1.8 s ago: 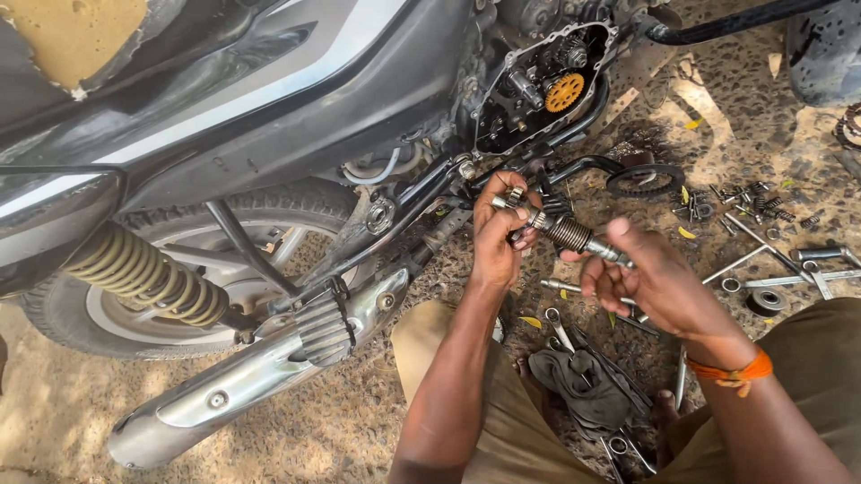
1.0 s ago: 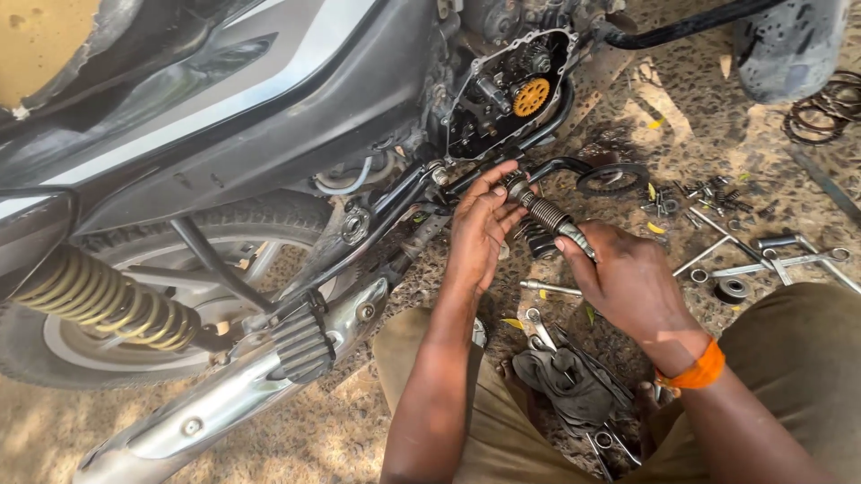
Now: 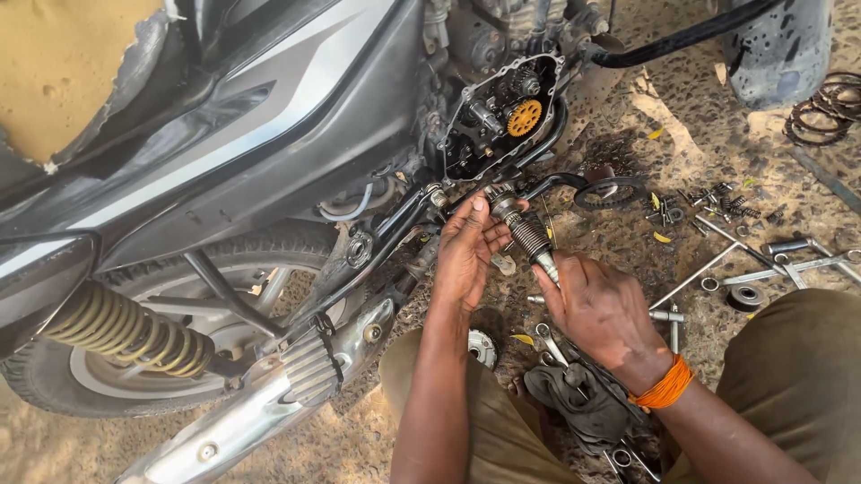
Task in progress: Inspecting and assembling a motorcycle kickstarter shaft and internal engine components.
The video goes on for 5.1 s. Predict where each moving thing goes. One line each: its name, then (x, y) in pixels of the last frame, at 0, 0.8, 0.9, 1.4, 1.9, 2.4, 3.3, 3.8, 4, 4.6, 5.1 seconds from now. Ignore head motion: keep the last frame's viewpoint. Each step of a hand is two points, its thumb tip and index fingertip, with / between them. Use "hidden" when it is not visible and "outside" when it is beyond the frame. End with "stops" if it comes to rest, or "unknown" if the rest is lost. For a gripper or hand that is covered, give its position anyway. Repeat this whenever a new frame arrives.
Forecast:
kickstarter shaft with gear and spring: (526, 235) (532, 236) (530, 237) (534, 234) (532, 229) (505, 185) (477, 166) stops
left hand: (478, 198)/(502, 190) (490, 200)/(497, 195) (493, 202)/(497, 199) (496, 207)/(496, 199) (500, 206)/(502, 203) (485, 201)/(485, 196) (472, 195)/(473, 196) (470, 187)/(480, 184) (473, 195)/(477, 197) (473, 193)/(477, 190) (468, 184)/(474, 184)
right hand: (538, 272)/(559, 258) (548, 273)/(571, 275) (544, 274)/(568, 275) (553, 265)/(569, 254) (541, 259)/(552, 223) (520, 205)/(524, 174) (492, 181)/(494, 155) (488, 178)/(490, 155) (496, 181)/(493, 154) (488, 177)/(492, 155) (487, 178)/(493, 159)

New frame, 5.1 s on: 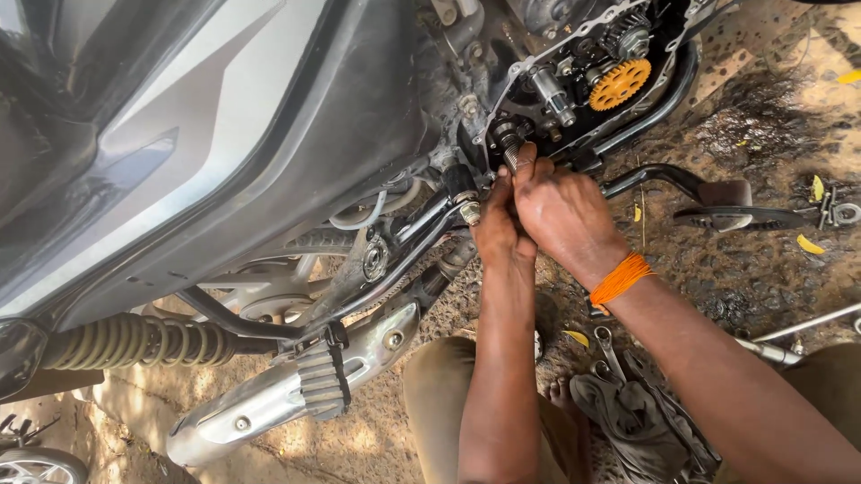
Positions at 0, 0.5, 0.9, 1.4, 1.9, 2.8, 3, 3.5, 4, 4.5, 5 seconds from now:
left hand: (502, 170)/(511, 168) (499, 175)/(506, 172) (492, 180)/(501, 177) (499, 181)/(508, 181) (516, 167)/(534, 174) (523, 164)/(532, 170) (517, 160)/(529, 170) (515, 147)/(523, 159) (519, 154)/(530, 161) (516, 169)/(537, 182) (518, 170)/(542, 183)
right hand: (523, 177)/(537, 151) (543, 206)/(552, 218) (531, 209)/(538, 226) (539, 199)/(545, 221) (535, 198)/(540, 219) (531, 193)/(530, 216) (530, 190)/(532, 213) (530, 180)/(537, 198) (536, 213)/(558, 225) (555, 135)/(571, 133) (559, 109)/(571, 142)

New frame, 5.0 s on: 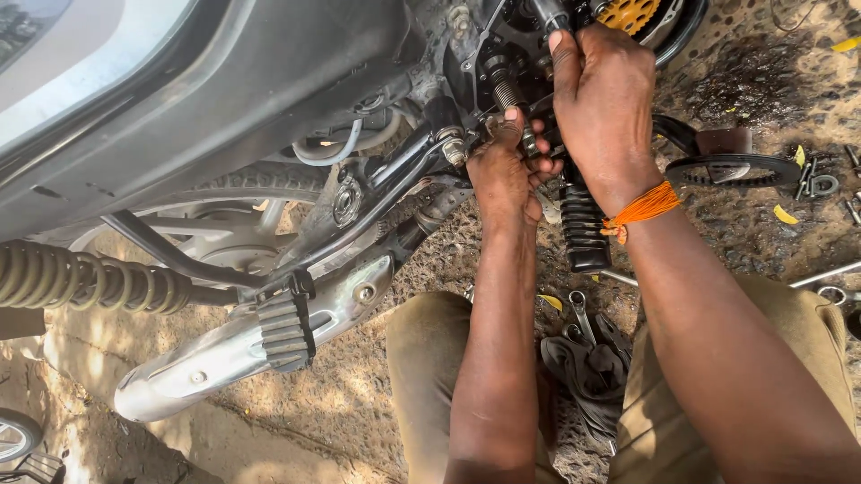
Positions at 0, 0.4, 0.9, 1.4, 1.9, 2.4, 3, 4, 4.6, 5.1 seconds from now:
kickstarter shaft with gear and spring: (507, 95) (509, 96) (510, 98) (512, 98) (512, 99) (511, 103) (513, 101) (526, 99) (504, 83) (509, 74)
left hand: (513, 109)/(539, 125) (513, 107)/(537, 121) (513, 109)/(532, 122) (515, 110)/(536, 126) (514, 109)/(539, 127) (514, 112)/(538, 128) (518, 116)/(539, 130) (536, 118)/(524, 112) (517, 122)/(517, 119) (525, 121)/(519, 118)
right hand: (561, 33)/(573, 74) (556, 30)/(562, 74) (555, 43)/(569, 77) (555, 41)/(575, 79) (560, 37)/(565, 75) (557, 39)/(566, 86) (576, 68)/(563, 77) (559, 102)/(561, 105) (499, 130)/(494, 106) (504, 127)/(505, 101)

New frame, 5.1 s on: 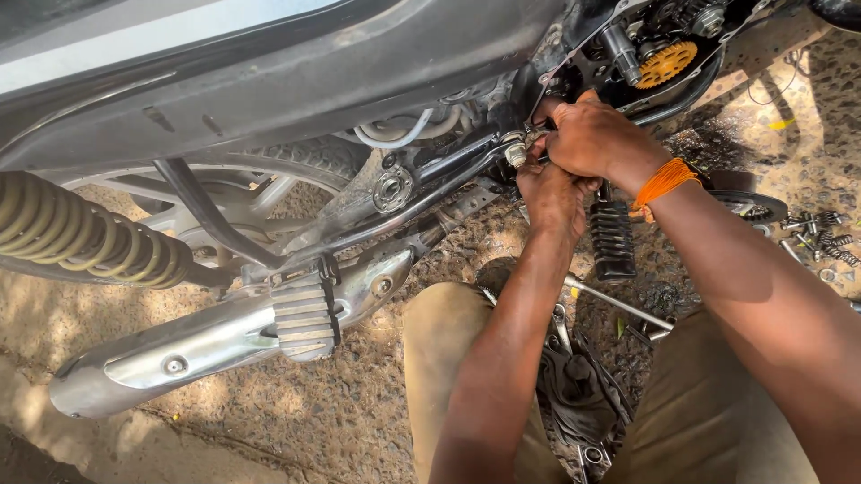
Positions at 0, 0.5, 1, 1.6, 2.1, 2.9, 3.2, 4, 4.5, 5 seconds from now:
kickstarter shaft with gear and spring: (558, 94) (562, 122) (578, 163) (583, 131) (589, 126) (600, 119) (601, 118) (597, 116) stops
metal pliers: hidden hidden hidden hidden hidden (635, 357) (606, 202) (587, 164) stops
grey cloth rag: (579, 386) (579, 386) (557, 404) (567, 386) (574, 411) (578, 365) stops
left hand: (570, 136)/(556, 135) (563, 142)/(578, 142) (570, 148)/(589, 152) (584, 134)/(597, 134) (577, 133)/(600, 137) (590, 130)/(618, 130) (591, 134)/(613, 127) (592, 131)/(616, 124) (588, 140)/(609, 130) (588, 147)/(607, 126)
right hand: (548, 139)/(546, 118) (574, 159)/(578, 122) (569, 362)/(588, 355) (572, 354)/(587, 361) (566, 367)/(592, 343) (621, 366)/(626, 363) (617, 266)/(600, 240) (583, 198)/(582, 206) (593, 201)/(593, 195) (594, 203)/(592, 219)

